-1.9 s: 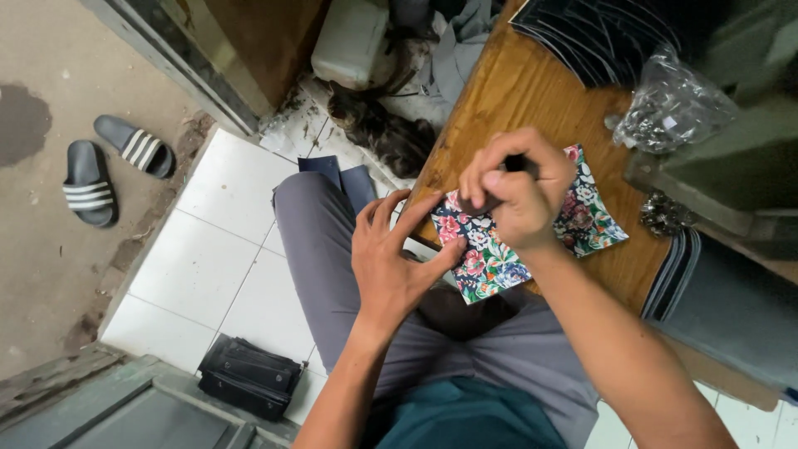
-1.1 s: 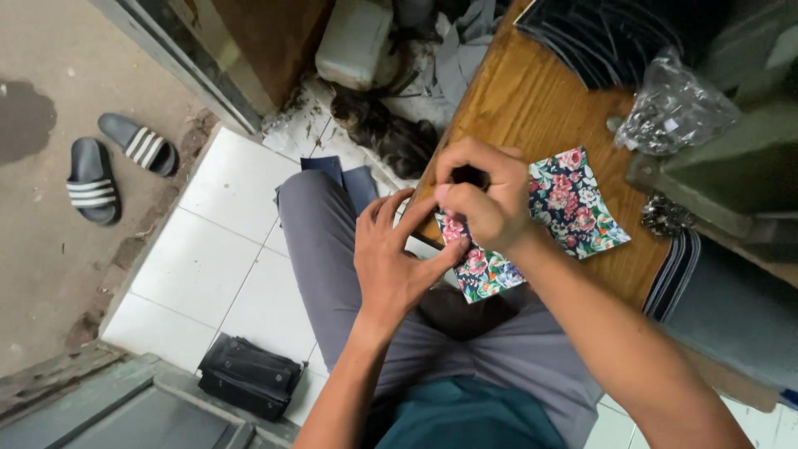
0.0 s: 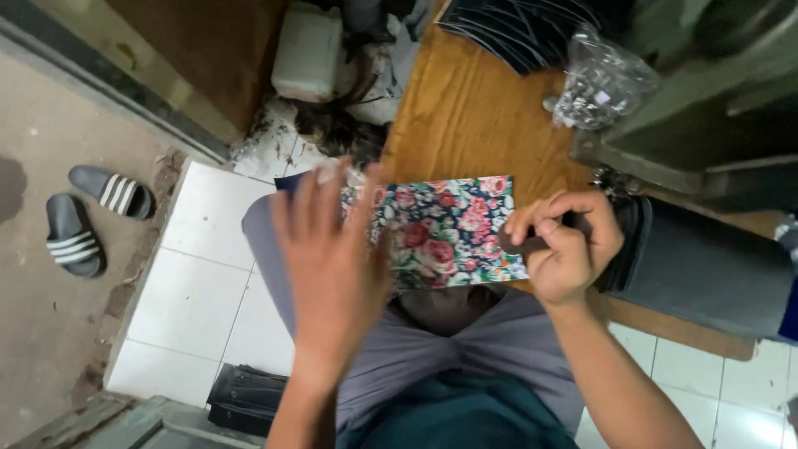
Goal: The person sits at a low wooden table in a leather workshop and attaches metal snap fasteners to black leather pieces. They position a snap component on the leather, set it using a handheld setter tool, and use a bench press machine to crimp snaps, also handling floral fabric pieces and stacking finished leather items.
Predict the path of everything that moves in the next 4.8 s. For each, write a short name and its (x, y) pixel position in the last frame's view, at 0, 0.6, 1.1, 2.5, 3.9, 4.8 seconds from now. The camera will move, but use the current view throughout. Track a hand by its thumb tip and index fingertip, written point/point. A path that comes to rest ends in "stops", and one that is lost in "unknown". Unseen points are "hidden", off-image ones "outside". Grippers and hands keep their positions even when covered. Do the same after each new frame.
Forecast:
brown metal tube setter tool: (524, 237) (503, 165) (456, 166) (522, 182) (562, 212) (576, 210)
black leather piece with floral lining: (430, 233) (409, 228) (407, 230) (404, 237) (410, 244) (459, 168)
left hand: (385, 231)/(373, 162) (495, 234)/(461, 157) (489, 227)/(449, 157) (488, 248)/(423, 151) (314, 231)/(297, 199) (420, 227)/(405, 176)
right hand: (552, 227)/(553, 216) (486, 146)/(488, 152) (443, 161)/(446, 165) (532, 158)/(526, 157) (579, 187)/(579, 181) (485, 283)/(488, 236)

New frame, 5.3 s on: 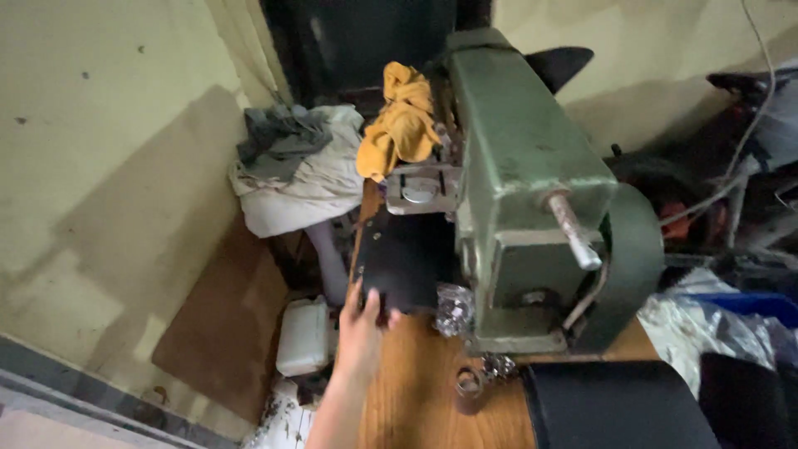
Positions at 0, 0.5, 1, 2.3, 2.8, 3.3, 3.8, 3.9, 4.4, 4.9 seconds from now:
brown metal tube setter tool: (469, 389) (469, 389) (442, 348) (423, 308) stops
black leather piece with floral lining: (405, 259) (402, 232) stops
black leather piece with floral lining: (617, 409) (617, 409) (617, 409) (643, 392) (486, 431) (404, 399) (416, 402) stops
round metal snap fastener: hidden hidden hidden hidden hidden hidden (502, 364) (484, 399) outside outside
left hand: (373, 297)/(371, 278) (406, 330)/(398, 322) (461, 362)/(440, 346) outside/(566, 417) outside outside/(370, 432) outside/(382, 443) outside/(402, 442) outside outside

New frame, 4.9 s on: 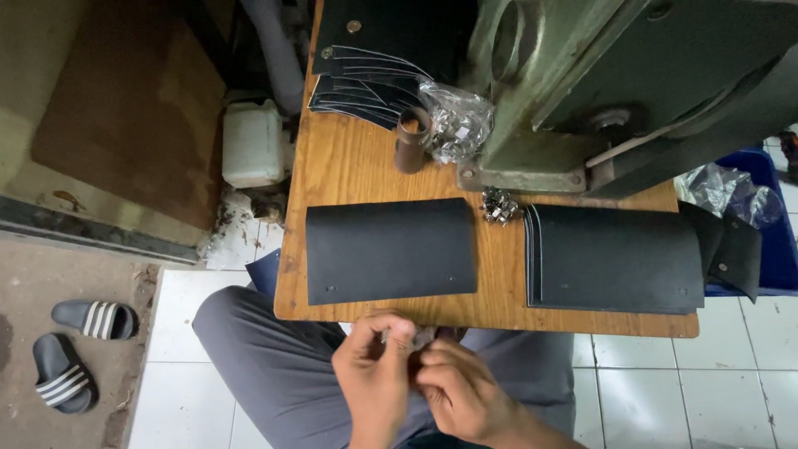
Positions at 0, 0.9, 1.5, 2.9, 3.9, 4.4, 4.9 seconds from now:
black leather piece with floral lining: (391, 251) (391, 251) (391, 251) (381, 257) (378, 244) (349, 255) (339, 243)
round metal snap fastener: (416, 339) (420, 329) (431, 341) (364, 325) (347, 329) hidden hidden
left hand: (410, 329)/(408, 327) (418, 333)/(408, 334) (429, 350)/(424, 337) (326, 325)/(321, 352) (335, 346)/(334, 335) (319, 324)/(308, 321) (302, 298)/(291, 290)
right hand: (415, 375)/(423, 379) (425, 354)/(424, 314) (437, 356)/(437, 330) (369, 329)/(371, 321) (361, 320)/(376, 312) (421, 264)/(427, 265) (499, 212)/(502, 198)

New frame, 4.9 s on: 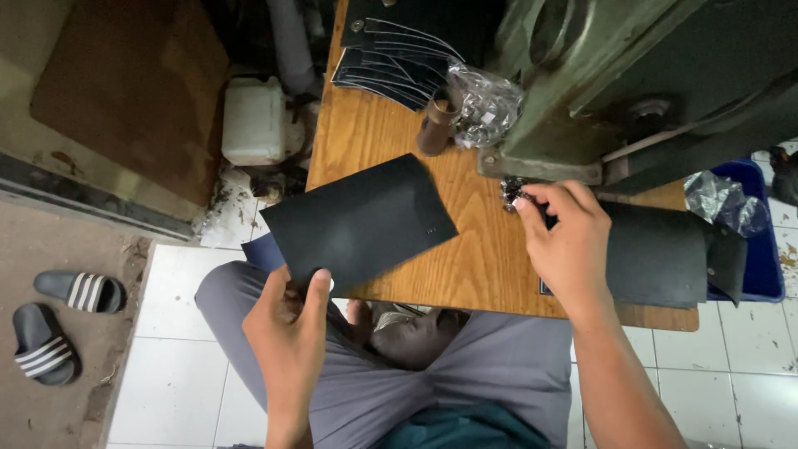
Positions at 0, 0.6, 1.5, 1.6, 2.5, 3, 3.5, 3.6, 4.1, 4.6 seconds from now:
black leather piece with floral lining: (358, 226) (326, 245) (368, 246) (369, 249) (333, 256) (332, 276) (354, 315) stops
round metal snap fastener: hidden (275, 298) (308, 285) (308, 287) (278, 323) (312, 368) (339, 393) stops
round metal snap fastener: hidden (542, 194) (435, 269) (440, 272) (445, 286) (441, 279) (442, 275) (443, 277) (450, 276) (449, 282)
left hand: (321, 277)/(309, 269) (288, 294)/(281, 274) (361, 291)/(365, 276) (360, 291)/(366, 283) (344, 300)/(357, 279) (380, 307)/(381, 271) (407, 326)/(410, 285) (407, 328)/(417, 286) (406, 327)/(414, 294) (405, 328)/(405, 291)
right hand: (521, 206)/(526, 193) (547, 202)/(556, 192) (436, 285)/(430, 258) (438, 285)/(433, 273) (453, 293)/(450, 283) (453, 286)/(446, 277) (451, 280)/(434, 276) (452, 283)/(443, 291) (463, 282)/(455, 288) (452, 287)/(431, 282)

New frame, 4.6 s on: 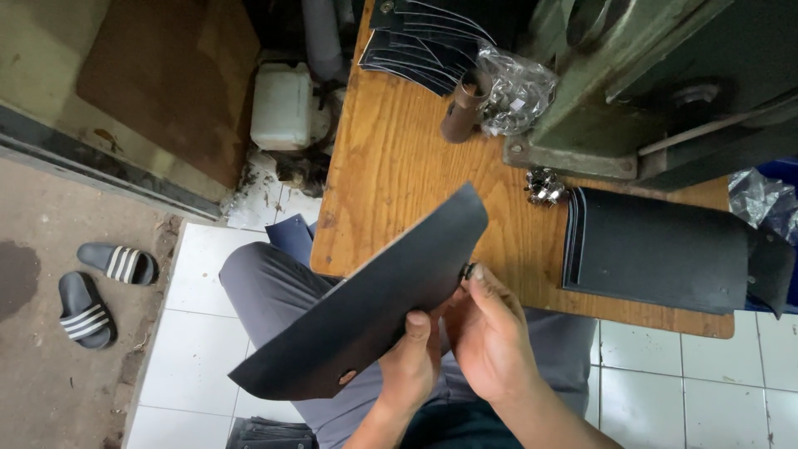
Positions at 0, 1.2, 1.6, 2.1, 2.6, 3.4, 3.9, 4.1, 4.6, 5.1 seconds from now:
brown metal tube setter tool: (464, 109) (464, 109) (464, 109) (464, 109) (450, 101) (363, 197) (359, 201) (357, 203) (353, 207) (326, 217)
black leather piece with floral lining: (370, 306) (392, 320) (353, 267) (409, 231) (409, 228) (409, 225) (406, 226) (405, 225) (408, 231) (411, 224)
round metal snap fastener: (348, 375) (360, 382) (300, 338) hidden hidden hidden hidden hidden hidden hidden
round metal snap fastener: (469, 271) hidden (444, 275) hidden hidden hidden hidden hidden hidden hidden
left hand: (421, 315)/(423, 279) (437, 323)/(385, 275) (387, 294)/(376, 266) (385, 324)/(395, 306) (355, 289)/(335, 254) (362, 247)/(333, 205) (360, 247)/(334, 223) (361, 244)/(333, 224) (364, 252)/(328, 210) (373, 254)/(323, 203)
right hand: (471, 277)/(450, 270) (473, 278)/(465, 259) (458, 306)/(452, 268) (479, 187)/(487, 154) (429, 114)/(446, 70) (354, 177)/(359, 189) (260, 209)/(289, 232) (275, 204)/(308, 231) (356, 149)/(367, 188) (331, 154)/(337, 191)

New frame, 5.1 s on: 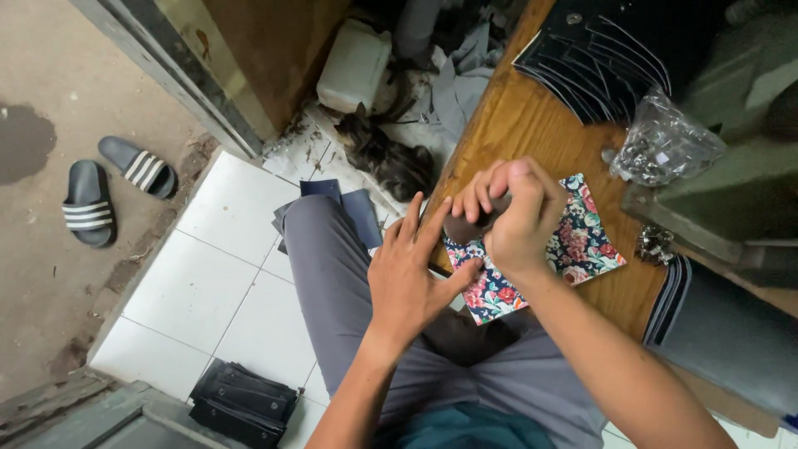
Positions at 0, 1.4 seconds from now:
black leather piece with floral lining: (534, 249) (524, 232)
left hand: (479, 264)/(447, 198) (474, 261)/(419, 198)
right hand: (513, 160)/(493, 196) (526, 151)/(509, 183)

